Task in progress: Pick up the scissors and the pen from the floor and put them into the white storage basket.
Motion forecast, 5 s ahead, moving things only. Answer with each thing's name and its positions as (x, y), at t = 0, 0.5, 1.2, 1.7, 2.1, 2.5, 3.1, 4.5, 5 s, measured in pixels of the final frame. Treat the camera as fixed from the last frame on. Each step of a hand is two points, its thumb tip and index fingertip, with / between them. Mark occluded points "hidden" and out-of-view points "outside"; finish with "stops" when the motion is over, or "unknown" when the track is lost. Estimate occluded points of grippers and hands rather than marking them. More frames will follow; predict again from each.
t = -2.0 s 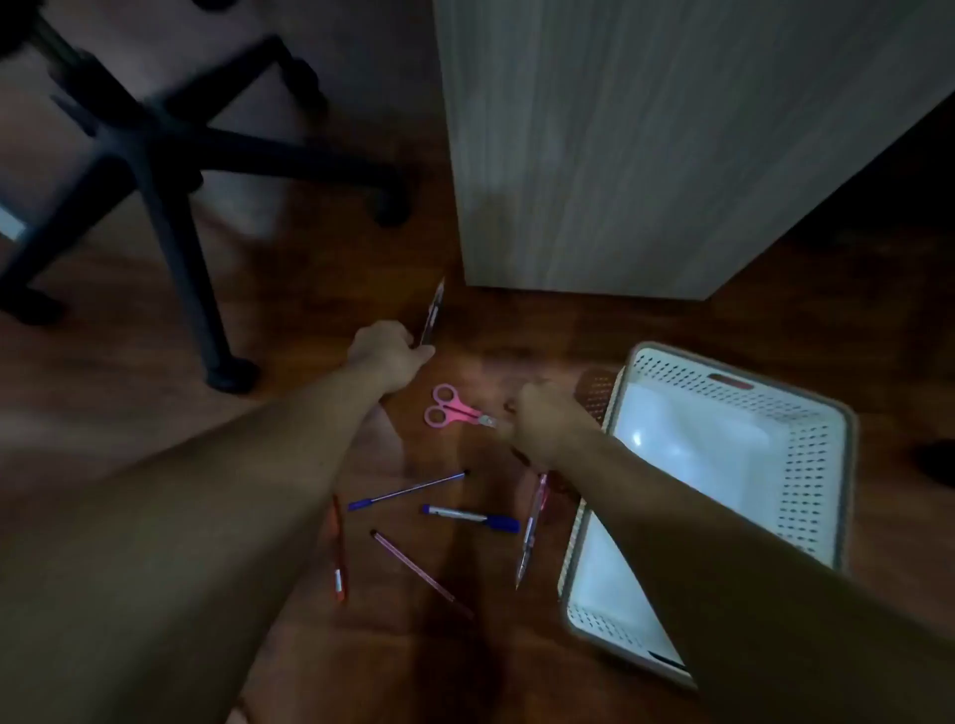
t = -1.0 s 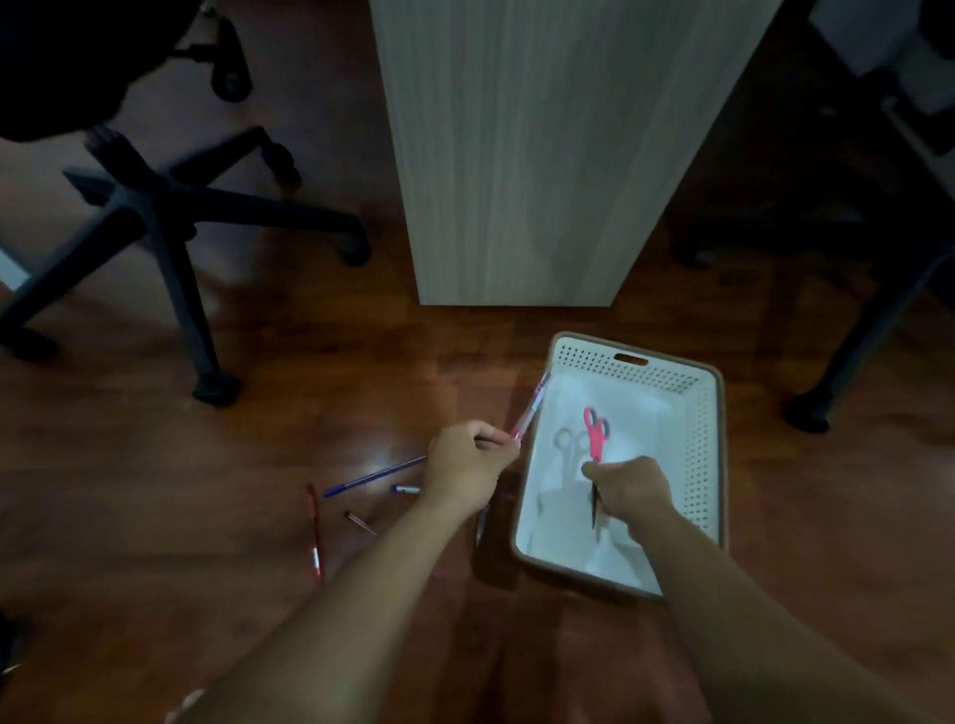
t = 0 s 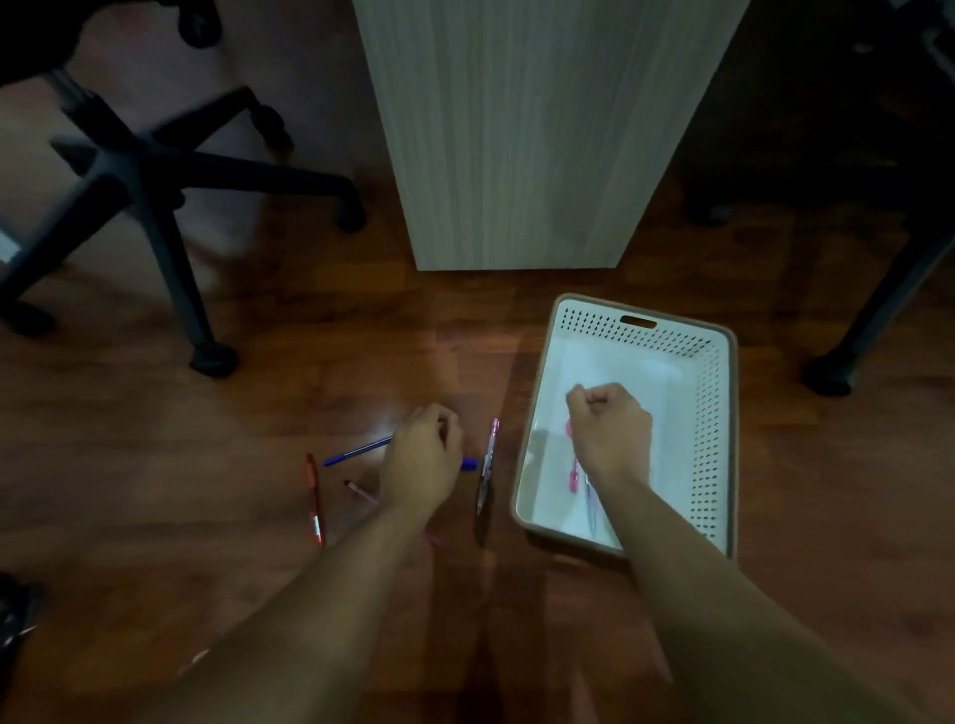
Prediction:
white marker with blue cap: (463, 464) (431, 456) (411, 415) (558, 391) (590, 450) (513, 465) stops
clear pen with pink cap: (488, 464) (478, 439) (460, 395) (634, 398) (642, 486) (609, 484) stops
red pen: (315, 500) (315, 500) (315, 500) (315, 500) (315, 500) (315, 500) hidden (550, 404) (584, 450)
thin pink pen: (366, 496) (366, 496) (366, 496) (366, 496) (366, 496) (366, 496) (366, 496) (597, 373) (627, 443)
left hand: (450, 418)/(455, 426) (410, 472)/(415, 457) (414, 439)/(406, 438) (561, 407)/(553, 404) (583, 463)/(580, 469) (578, 430)/(579, 449) (340, 420)/(341, 424) (550, 398)/(544, 375) (593, 450)/(584, 432)
right hand: (583, 385)/(578, 407) (484, 440)/(489, 424) (465, 399)/(472, 387) (624, 397)/(637, 393) (645, 461)/(637, 480) (636, 427)/(628, 438) (414, 438)/(429, 437) (592, 394)/(588, 411) (617, 454)/(622, 472)

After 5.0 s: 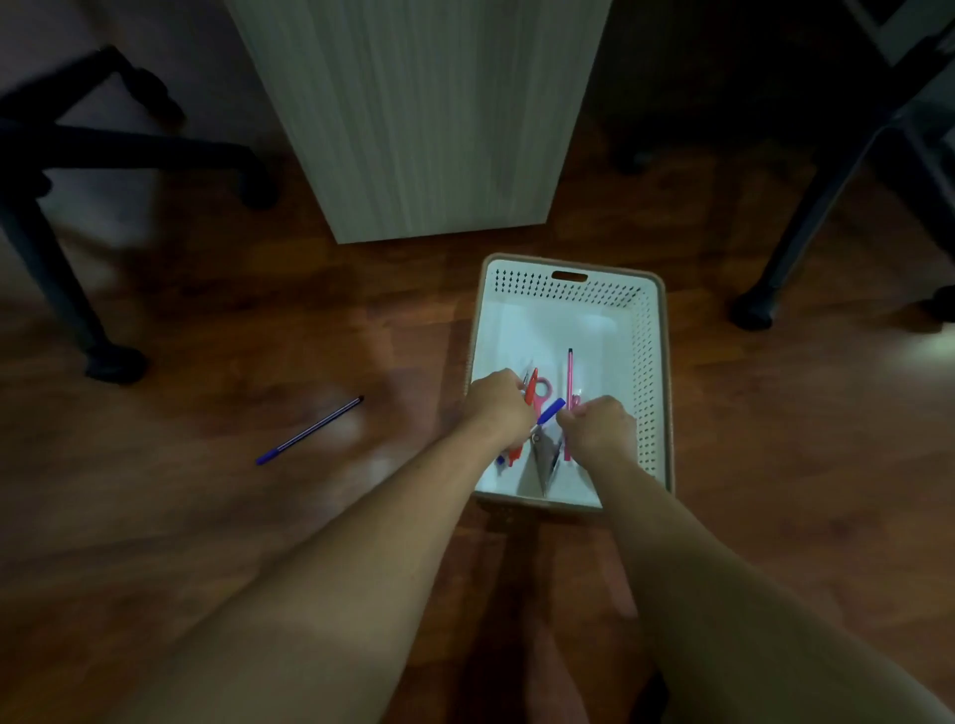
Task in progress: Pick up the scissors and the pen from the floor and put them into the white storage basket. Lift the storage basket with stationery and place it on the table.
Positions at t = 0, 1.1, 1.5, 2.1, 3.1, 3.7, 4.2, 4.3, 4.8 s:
red pen: (524, 412) (443, 425) stops
thin pink pen: (569, 400) (496, 391) stops
thin blue ballpoint pen: (310, 430) (333, 425) (348, 351) (472, 372) stops
white storage basket: (569, 382) (569, 382) (569, 382) (493, 389) (496, 298) hidden hidden hidden hidden
left hand: (534, 411)/(524, 394) (330, 449)/(320, 446) (352, 350)/(338, 341) (426, 379)/(393, 342) (343, 270)/(362, 272) unknown
right hand: (560, 411)/(567, 429) (402, 375)/(434, 372) (487, 308)/(492, 299) (570, 385)/(576, 384) (650, 329)/(611, 308) unknown

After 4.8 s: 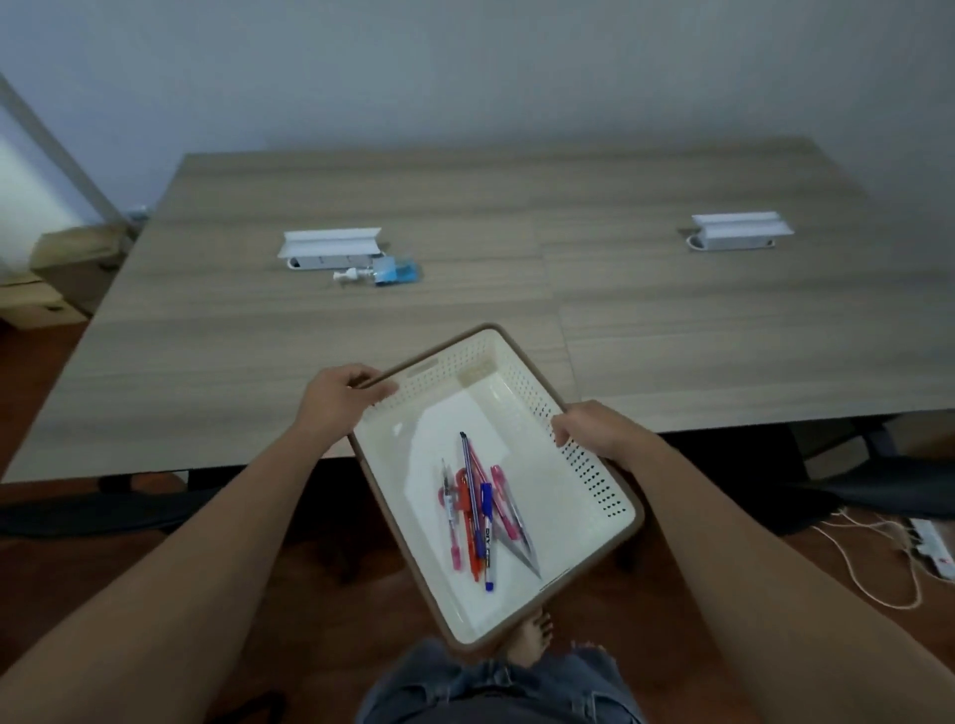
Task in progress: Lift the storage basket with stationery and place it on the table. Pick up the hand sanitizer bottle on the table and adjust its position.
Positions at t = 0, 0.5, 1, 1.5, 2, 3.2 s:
white storage basket: (489, 481) (482, 371) (453, 259) (465, 237) (480, 233) (478, 234)
left hand: (395, 387)/(386, 392) (366, 335)/(365, 344) (369, 271)/(366, 280) (396, 261)/(393, 263) (420, 270)/(416, 271) (338, 257)/(346, 259)
right hand: (559, 439)/(558, 446) (540, 330)/(542, 345) (544, 279)/(537, 284) (536, 259)/(532, 267) (541, 246)/(539, 255) (430, 231)/(428, 227)

